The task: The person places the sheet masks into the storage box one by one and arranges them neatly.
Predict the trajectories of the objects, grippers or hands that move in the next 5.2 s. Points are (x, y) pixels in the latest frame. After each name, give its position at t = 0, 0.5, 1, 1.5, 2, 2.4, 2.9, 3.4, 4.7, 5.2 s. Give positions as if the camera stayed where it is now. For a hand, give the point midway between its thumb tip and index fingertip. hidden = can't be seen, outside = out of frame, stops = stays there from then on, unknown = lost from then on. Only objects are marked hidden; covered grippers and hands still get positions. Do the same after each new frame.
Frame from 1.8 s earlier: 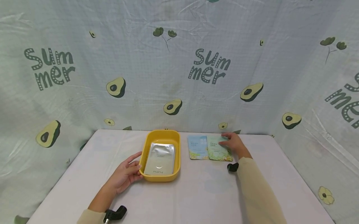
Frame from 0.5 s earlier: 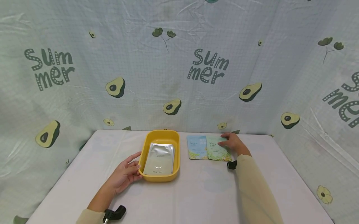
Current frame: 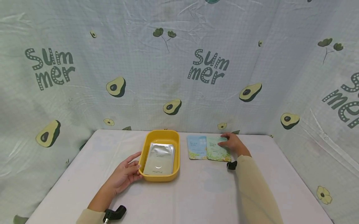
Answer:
green sheet mask packet: (218, 149) (218, 149) (218, 149) (218, 150) (217, 151) (218, 152) (216, 152) (215, 155) (208, 163) (204, 164)
right hand: (217, 140) (218, 141) (218, 139) (218, 140) (218, 141) (219, 141) (218, 142) (216, 144) (211, 151) (206, 151)

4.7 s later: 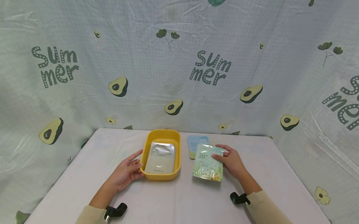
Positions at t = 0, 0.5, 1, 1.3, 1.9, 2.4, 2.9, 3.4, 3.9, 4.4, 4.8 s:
green sheet mask packet: (209, 163) (204, 164) (197, 164) (193, 164) (184, 162) (176, 158) (170, 153) (164, 152) (162, 154) stops
right hand: (212, 151) (207, 151) (200, 151) (196, 150) (187, 148) (179, 144) (173, 140) (168, 139) (165, 140) (164, 143) (166, 144)

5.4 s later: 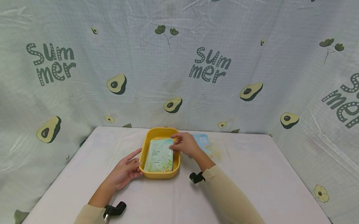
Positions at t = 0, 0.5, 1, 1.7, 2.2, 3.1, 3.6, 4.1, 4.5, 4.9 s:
right hand: (167, 143) (171, 144) (178, 141) (189, 139) (196, 138) (202, 136) stops

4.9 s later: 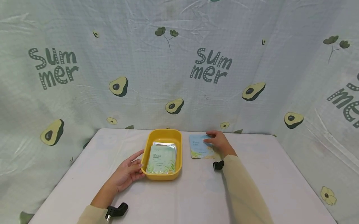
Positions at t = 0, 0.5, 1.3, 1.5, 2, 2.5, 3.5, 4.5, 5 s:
light blue sheet mask packet: (202, 146) (202, 147) (202, 148) (201, 148) (199, 150) (196, 151) (196, 155) (191, 158) (181, 161)
right hand: (203, 138) (202, 138) (202, 139) (202, 140) (203, 141) (202, 142) (205, 143) (207, 144) (202, 144)

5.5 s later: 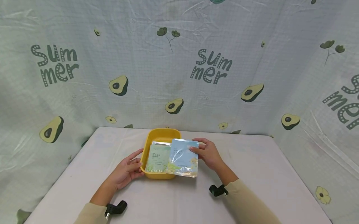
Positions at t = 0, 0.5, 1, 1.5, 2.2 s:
light blue sheet mask packet: (183, 158) (173, 155) (166, 153) (162, 155) (161, 156)
right hand: (189, 144) (178, 141) (172, 138) (167, 141) (171, 144)

